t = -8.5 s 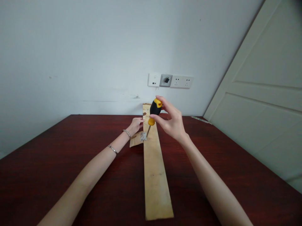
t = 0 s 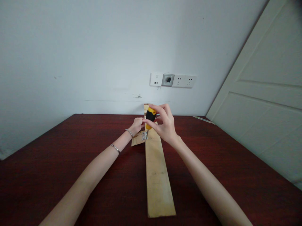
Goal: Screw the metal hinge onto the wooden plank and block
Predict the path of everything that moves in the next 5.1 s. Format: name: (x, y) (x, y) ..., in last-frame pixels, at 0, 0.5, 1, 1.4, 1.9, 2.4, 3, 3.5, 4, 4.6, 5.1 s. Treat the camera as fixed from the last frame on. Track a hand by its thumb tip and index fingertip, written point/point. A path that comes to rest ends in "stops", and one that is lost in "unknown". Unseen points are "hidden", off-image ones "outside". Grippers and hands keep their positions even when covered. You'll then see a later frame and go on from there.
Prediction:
yellow and black screwdriver: (149, 123) (149, 122) (157, 116) (176, 127) (174, 138) (173, 139) stops
wooden plank with hinged block: hidden hidden (155, 154) (154, 153) (155, 153) (155, 152) (155, 151) (154, 148) (154, 146) stops
right hand: (145, 121)/(148, 106) (145, 121)/(147, 105) (156, 111)/(160, 94) (172, 116)/(175, 111) (168, 129)/(170, 127) (168, 130)/(169, 129) (166, 133)/(173, 127) (145, 162)/(159, 149) (149, 158)/(156, 151) stops

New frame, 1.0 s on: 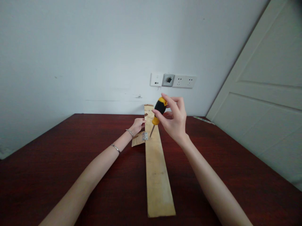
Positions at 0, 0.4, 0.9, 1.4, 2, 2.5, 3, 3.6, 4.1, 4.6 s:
yellow and black screwdriver: (157, 116) (176, 127) (174, 138) (173, 139) stops
wooden plank with hinged block: (155, 154) (154, 153) (155, 153) (155, 152) (155, 151) (154, 148) stops
right hand: (156, 111)/(160, 94) (172, 116)/(175, 111) (168, 129)/(170, 127) (168, 130)/(169, 129) (166, 133)/(173, 127) (145, 162)/(159, 149) (148, 158)/(156, 151) stops

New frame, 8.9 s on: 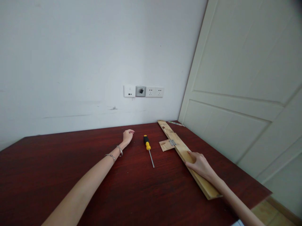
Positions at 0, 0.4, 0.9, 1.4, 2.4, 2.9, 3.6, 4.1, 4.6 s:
yellow and black screwdriver: (148, 147) (148, 147) (148, 147) (148, 147) (170, 123) (171, 125) (172, 126) (173, 127) (174, 129)
left hand: (130, 134)/(135, 132) (130, 134)/(135, 132) (130, 134)/(135, 132) (130, 134)/(135, 133) (131, 135)/(135, 134) (131, 135)/(135, 134) (131, 135)/(135, 134) (131, 135)/(135, 135) (121, 134)/(125, 133)
right hand: (187, 161)/(188, 152) (187, 161)/(188, 152) (185, 163)/(188, 151) (146, 144)/(151, 142) (168, 121)/(170, 121) unknown

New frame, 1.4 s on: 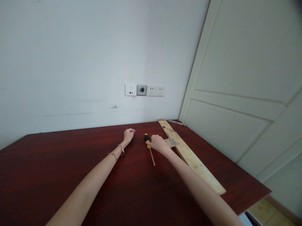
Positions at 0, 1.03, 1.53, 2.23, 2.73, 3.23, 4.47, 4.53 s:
yellow and black screwdriver: (149, 145) (171, 122) (172, 123) (173, 125) stops
left hand: (131, 133)/(136, 132) (131, 134)/(136, 132) (132, 134)/(136, 133) (131, 134)/(136, 133) (132, 134)/(136, 133) (122, 132)/(126, 132) (106, 142)/(107, 139) (106, 142)/(107, 139)
right hand: (147, 142)/(151, 141) (168, 120)/(171, 120) unknown

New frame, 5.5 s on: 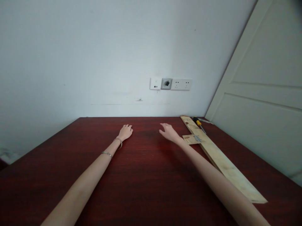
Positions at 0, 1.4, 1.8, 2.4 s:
wooden plank with hinged block: (209, 146) (207, 143) (193, 141) (154, 150)
right hand: (161, 130)/(161, 124) (212, 161)/(219, 156) (199, 163)/(208, 154) (152, 170)/(162, 159)

